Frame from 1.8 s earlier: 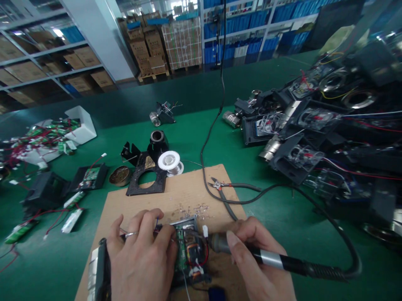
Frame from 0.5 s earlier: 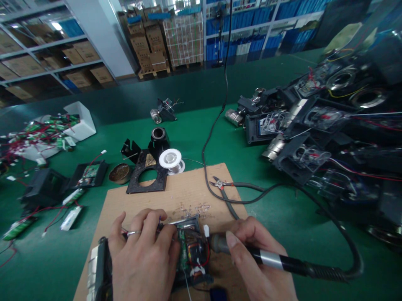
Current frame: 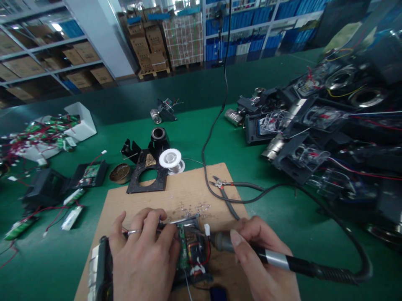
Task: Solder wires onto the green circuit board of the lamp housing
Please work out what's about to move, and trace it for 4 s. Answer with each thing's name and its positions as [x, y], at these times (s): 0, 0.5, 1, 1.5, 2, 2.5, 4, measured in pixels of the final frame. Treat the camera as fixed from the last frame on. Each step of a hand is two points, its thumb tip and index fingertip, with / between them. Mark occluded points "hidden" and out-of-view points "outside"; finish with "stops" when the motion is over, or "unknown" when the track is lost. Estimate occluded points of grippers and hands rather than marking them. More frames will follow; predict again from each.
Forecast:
soldering iron: [269, 257] [273, 259] [280, 263] [286, 266] [283, 264] [279, 262] [263, 256]
left hand: [173, 232]/[174, 232] [172, 232]/[174, 232] [172, 234]/[174, 232] [170, 251]/[183, 249] [168, 242]/[180, 234] [169, 234]/[173, 232] [172, 232]/[174, 234]
right hand: [235, 228]/[241, 253] [239, 230]/[245, 256] [244, 231]/[251, 260] [248, 233]/[255, 262] [246, 231]/[251, 259] [243, 229]/[250, 258] [231, 231]/[239, 256]

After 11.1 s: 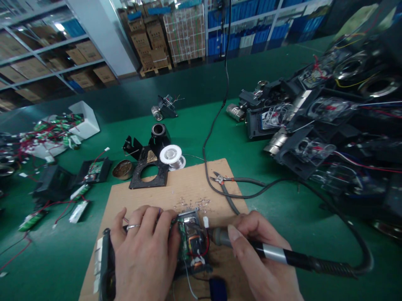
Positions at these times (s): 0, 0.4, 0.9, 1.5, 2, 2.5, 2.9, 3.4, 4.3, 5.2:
soldering iron: [266, 252] [264, 250] [274, 248] [219, 214] [251, 224] [288, 230] [280, 229] [264, 241] [261, 240] [259, 241]
left hand: [172, 222]/[174, 219] [172, 225]/[179, 221] [170, 219]/[172, 208] [168, 219]/[171, 213] [169, 223]/[173, 223] stops
right hand: [232, 225]/[239, 249] [230, 222]/[237, 246] [238, 218]/[244, 242] [192, 207]/[181, 196] [221, 204]/[208, 197] [267, 204]/[246, 204] [250, 204]/[257, 227] [234, 214]/[244, 241] stops

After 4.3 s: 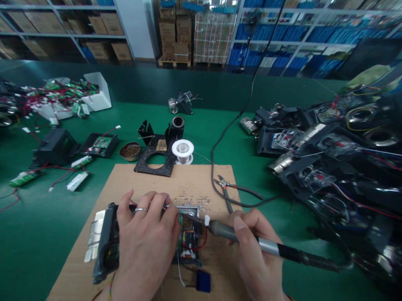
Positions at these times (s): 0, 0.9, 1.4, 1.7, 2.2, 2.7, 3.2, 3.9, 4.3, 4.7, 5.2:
soldering iron: [260, 244] [258, 245] [258, 245] [257, 245] [261, 246] [266, 247] [289, 242] [264, 237] [252, 238] [257, 252] [259, 260]
black lamp housing with green circuit board: [179, 237] [179, 238] [180, 239] [179, 238] [179, 238] [180, 238] [178, 237] [168, 237] [168, 239] [170, 237] [174, 236]
left hand: [175, 209]/[177, 215] [173, 211]/[176, 215] [174, 210]/[176, 212] [174, 211]/[176, 214] [174, 209]/[176, 212] [173, 210]/[176, 214] [174, 214]/[178, 212] [157, 220]/[171, 204] [167, 211]/[175, 211] [169, 210]/[174, 215] [170, 213]/[174, 219]
right hand: [238, 216]/[242, 241] [236, 215]/[241, 241] [235, 216]/[239, 240] [235, 217]/[240, 243] [238, 217]/[242, 243] [243, 218]/[246, 244] [269, 212]/[259, 224] [238, 213]/[232, 201] [227, 213]/[220, 200] [229, 226]/[221, 213] [231, 229]/[227, 231]

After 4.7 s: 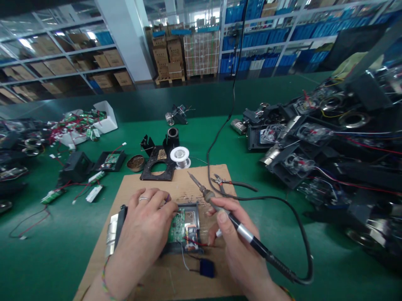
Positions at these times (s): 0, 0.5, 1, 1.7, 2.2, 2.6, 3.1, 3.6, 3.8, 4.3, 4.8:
soldering iron: [241, 229] [249, 239] [252, 243] [248, 242] [247, 242] [245, 241] [246, 242] [245, 241] [245, 242] [249, 243] [250, 244]
black lamp housing with green circuit board: [173, 231] [177, 230] [180, 230] stops
right hand: [218, 211]/[211, 202] [224, 216]/[222, 220] [229, 217]/[230, 236] [226, 217]/[228, 239] [224, 218]/[226, 239] [223, 216]/[225, 238] [224, 219]/[226, 239] [223, 216]/[224, 238] [223, 218]/[225, 240] [226, 217]/[228, 238] [227, 218]/[228, 238]

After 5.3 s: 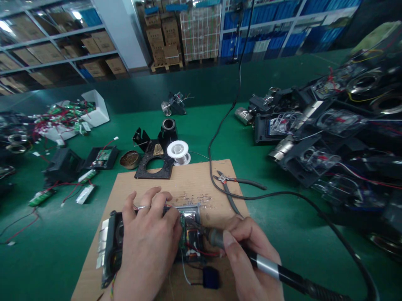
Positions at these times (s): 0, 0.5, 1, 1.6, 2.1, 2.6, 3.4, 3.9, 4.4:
black lamp housing with green circuit board: [181, 237] [181, 238] [181, 238] [181, 238] [181, 238] [170, 238] [172, 238] stops
left hand: [173, 213]/[178, 219] [173, 213]/[178, 220] [173, 213]/[178, 220] [173, 213]/[178, 221] [173, 213]/[178, 220] [159, 220]/[169, 204] [169, 210]/[175, 209] [170, 215]/[178, 219] [170, 215]/[178, 219]

